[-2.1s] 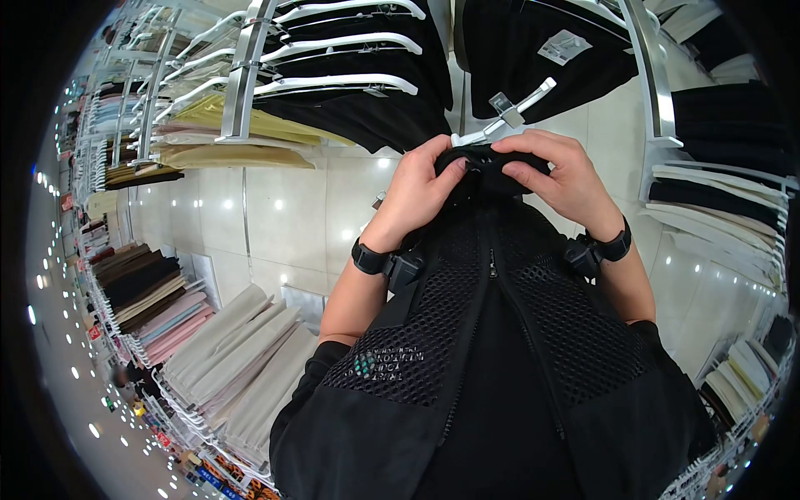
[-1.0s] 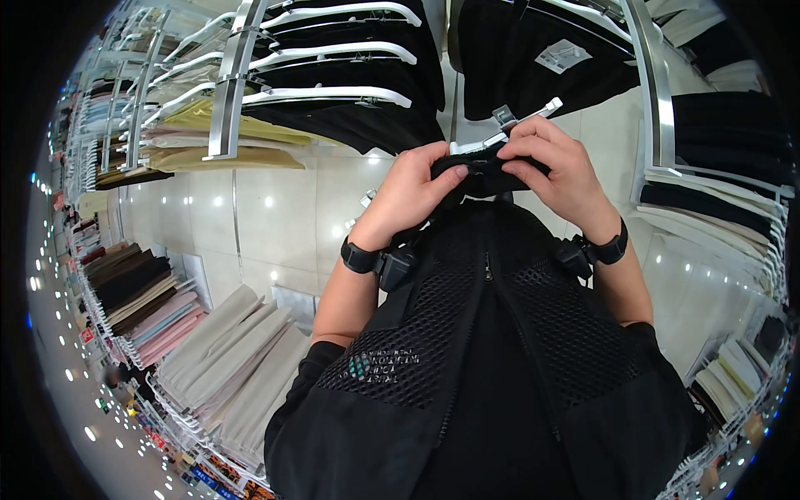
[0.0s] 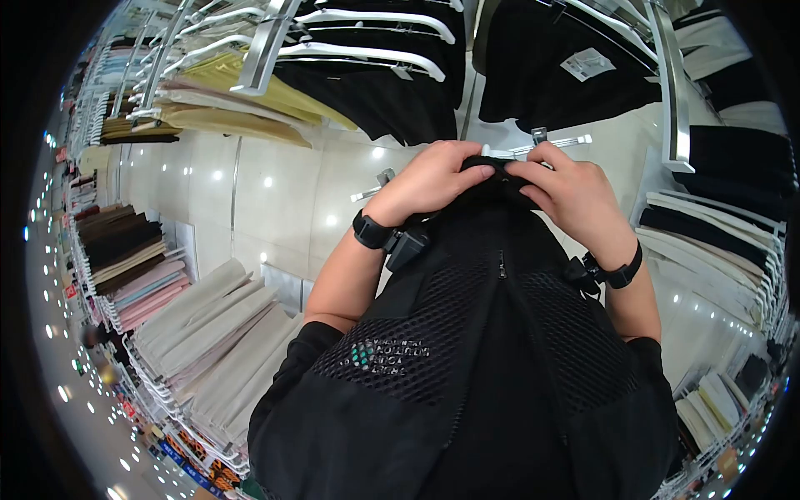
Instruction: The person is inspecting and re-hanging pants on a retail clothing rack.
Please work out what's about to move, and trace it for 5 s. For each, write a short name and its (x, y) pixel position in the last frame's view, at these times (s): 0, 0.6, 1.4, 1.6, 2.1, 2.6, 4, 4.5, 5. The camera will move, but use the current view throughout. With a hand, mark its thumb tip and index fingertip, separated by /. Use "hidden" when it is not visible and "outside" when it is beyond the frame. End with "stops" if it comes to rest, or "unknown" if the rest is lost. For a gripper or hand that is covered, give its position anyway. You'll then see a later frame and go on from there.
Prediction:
black shorts on white clip hanger: (488, 185) (510, 194) (527, 204) (522, 204) (510, 195) (505, 192) (526, 212) (522, 214) (551, 188)
left hand: (492, 169)/(481, 163) (500, 209)/(494, 169) (497, 192)/(496, 173) (490, 194)/(489, 174) (480, 189)/(475, 167) (513, 156)/(514, 140) (540, 182)/(536, 172) (570, 188)/(570, 156) (407, 144)/(432, 147)
right hand: (531, 189)/(520, 171) (549, 160)/(564, 159) (564, 178)/(579, 160) (568, 193)/(581, 177) (555, 177)/(564, 167) (526, 179)/(538, 167) (554, 189)/(561, 176) (550, 188)/(557, 171) (633, 194)/(630, 180)

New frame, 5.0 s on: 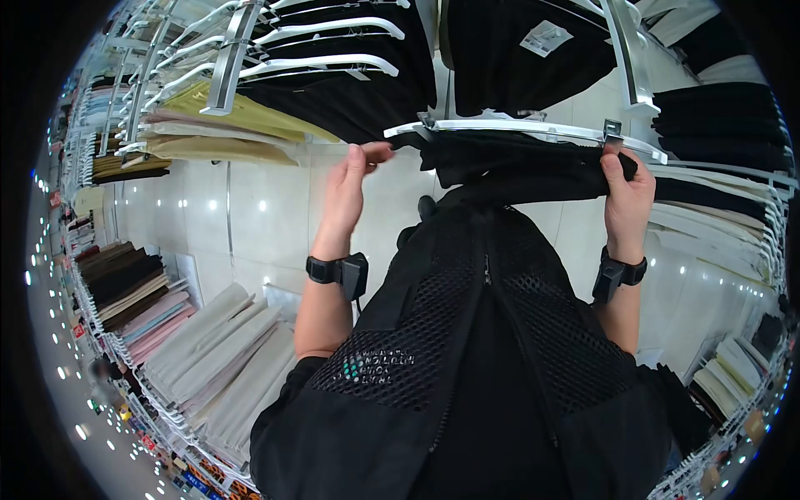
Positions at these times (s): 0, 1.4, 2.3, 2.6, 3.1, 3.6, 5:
black shorts on white clip hanger: (519, 162) (562, 142) (624, 106) (587, 97) (595, 85) (594, 83) (456, 89)
left hand: (367, 141)/(396, 142) (474, 92)/(480, 77) (525, 33)/(518, 38) (486, 26)/(486, 31) (487, 24)/outside (505, 51)/(463, 16) (351, 282)/(355, 286)
right hand: (605, 154)/(600, 141) (650, 161)/(626, 148) (692, 104)/(681, 90) (656, 69)/(645, 62) (642, 81)/(630, 74) (642, 89)/(630, 80) (481, 215)/(482, 219)

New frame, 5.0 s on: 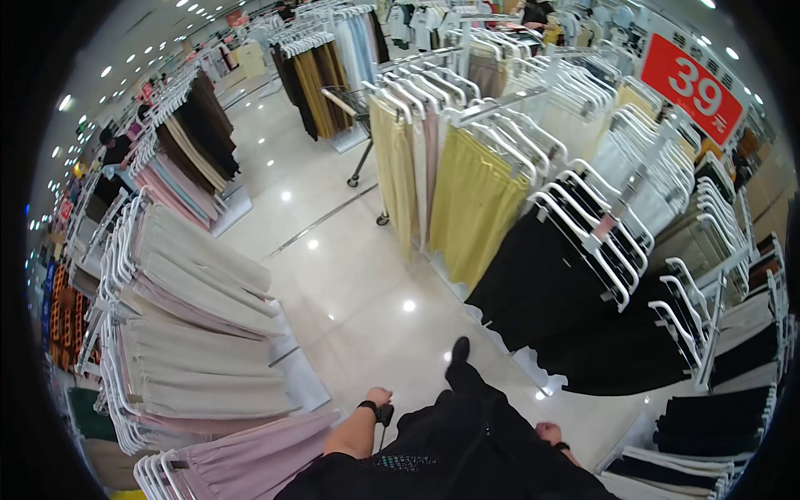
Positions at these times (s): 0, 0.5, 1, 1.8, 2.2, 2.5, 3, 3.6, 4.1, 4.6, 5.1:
brown shorts on white hanger: (460, 95) (460, 95) (460, 95) (460, 95) (460, 95) (460, 95) (460, 95) (447, 85) (426, 82) (393, 92) (395, 90)
cream shorts on white hanger: (446, 102) (446, 102) (446, 102) (446, 102) (446, 102) (446, 102) (446, 102) (446, 102) (427, 96) (390, 97) (388, 90)
white shorts on white hanger: (438, 131) (438, 131) (438, 131) (438, 131) (438, 131) (438, 131) (438, 131) (438, 131) (425, 110) (389, 106) (382, 91)
pink shorts on white hanger: (430, 156) (430, 156) (430, 156) (430, 156) (430, 156) (430, 156) (430, 156) (430, 156) (430, 156) (397, 142) (384, 115)
light beige shorts on white hanger: (416, 169) (416, 169) (416, 169) (416, 169) (416, 169) (416, 169) (416, 169) (416, 169) (416, 169) (387, 137) (369, 93)
pale yellow shorts on white hanger: (394, 169) (394, 169) (394, 169) (394, 169) (394, 169) (390, 163) (389, 157) (384, 141) (380, 129) (374, 126) (368, 112)
left hand: (392, 391)/(388, 395) (333, 382)/(332, 386) (327, 333)/(329, 339) (311, 198)/(311, 202) (319, 133)/(321, 136) (331, 91)/(334, 93) (404, 53)/(409, 53) (431, 64)/(434, 68) (402, 67)/(403, 69) (374, 78)/(376, 79) (368, 86)/(377, 86)
right hand: (539, 419)/(535, 422) (478, 332)/(479, 336) (442, 264)/(442, 266) (403, 185)/(402, 190) (363, 63)/(368, 54) (366, 64)/(367, 59) (385, 59)/(389, 58) (388, 59)/(393, 59) (388, 60)/(393, 59) (388, 58)/(394, 57) (381, 57)/(391, 48)

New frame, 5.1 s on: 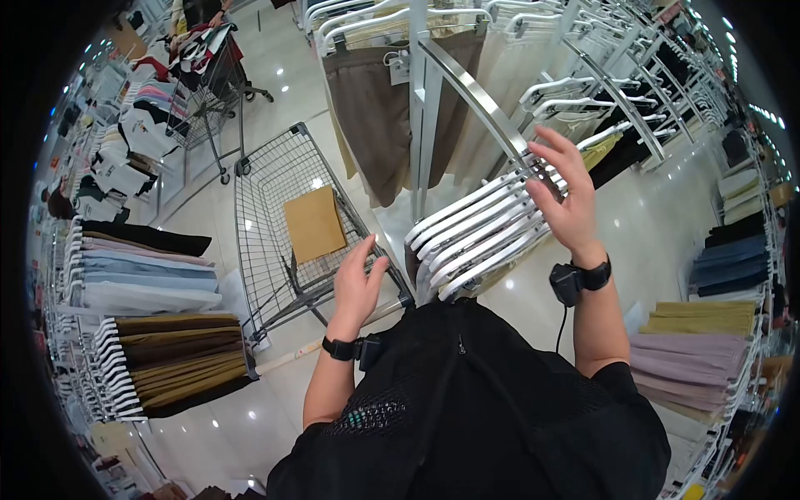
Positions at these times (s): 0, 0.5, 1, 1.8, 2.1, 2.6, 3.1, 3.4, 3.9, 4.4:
brown shorts on white hanger: (472, 203) (472, 203) (472, 203) (472, 203) (472, 203) (472, 203) (472, 203) (472, 203) (463, 187) (442, 165)
left hand: (381, 260)/(369, 241) (378, 301)/(367, 297) (376, 294)/(367, 300) (377, 295)/(368, 298) (377, 294)/(367, 296) (378, 292)/(371, 294) (382, 272)/(377, 266) (380, 250)/(376, 242) (449, 240)/(439, 212) (450, 248)/(444, 222)
right hand: (530, 181)/(532, 144) (541, 163)/(536, 161) (540, 162)/(534, 158) (540, 161)/(534, 155) (540, 162)/(533, 156) (540, 162)/(535, 157) (563, 173)/(557, 152) (553, 170)/(546, 155) (515, 123)/(507, 118) (467, 67)/(463, 68)

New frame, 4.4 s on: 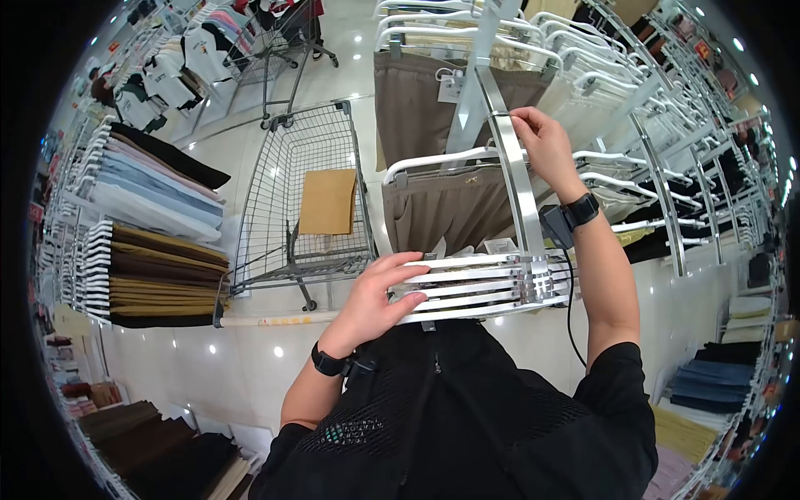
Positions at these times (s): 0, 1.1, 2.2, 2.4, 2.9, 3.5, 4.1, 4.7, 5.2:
brown shorts on white hanger: (452, 206) (411, 151) stops
cream shorts on white hanger: (469, 260) (472, 262) (453, 228) (448, 208) (438, 171) stops
white shorts on white hanger: (471, 275) (471, 278) (460, 273) (460, 273) (460, 273) (460, 273) (453, 263) (427, 233) (423, 227)
pink shorts on white hanger: (472, 290) (472, 293) (452, 289) stops
light beige shorts on white hanger: (475, 302) (467, 307) (448, 302) stops
left hand: (422, 296)/(425, 268) (409, 287)/(414, 265) (373, 276)/(371, 265) (356, 285)/(353, 277) (353, 296)/(349, 292) (363, 296)/(361, 293) (368, 292)/(366, 291) stops
right hand: (514, 115)/(511, 114) (545, 206)/(538, 190) (528, 148)/(523, 147) (521, 126)/(518, 125) (528, 136)/(527, 124) (554, 270)/(552, 255) (551, 215)/(550, 213) (532, 154)/(533, 157) (541, 163)/(540, 160)

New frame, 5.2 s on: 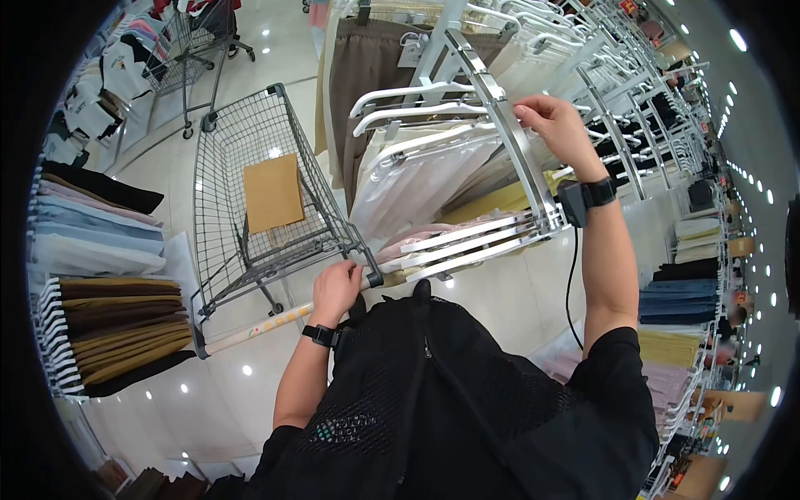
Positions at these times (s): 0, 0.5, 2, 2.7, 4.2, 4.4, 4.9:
white shorts on white hanger: (419, 181) (432, 157) stops
pink shorts on white hanger: (438, 235) (448, 235) (436, 200) (436, 187) stops
light beige shorts on white hanger: (465, 245) (465, 245) (465, 245) (476, 242) (452, 222) stops
right hand: (523, 106)/(519, 104) (551, 230)/(561, 212) (531, 188)/(538, 148) (549, 222)/(563, 212) (529, 218)/(542, 164) (529, 219)/(542, 166) (533, 220)/(560, 187)

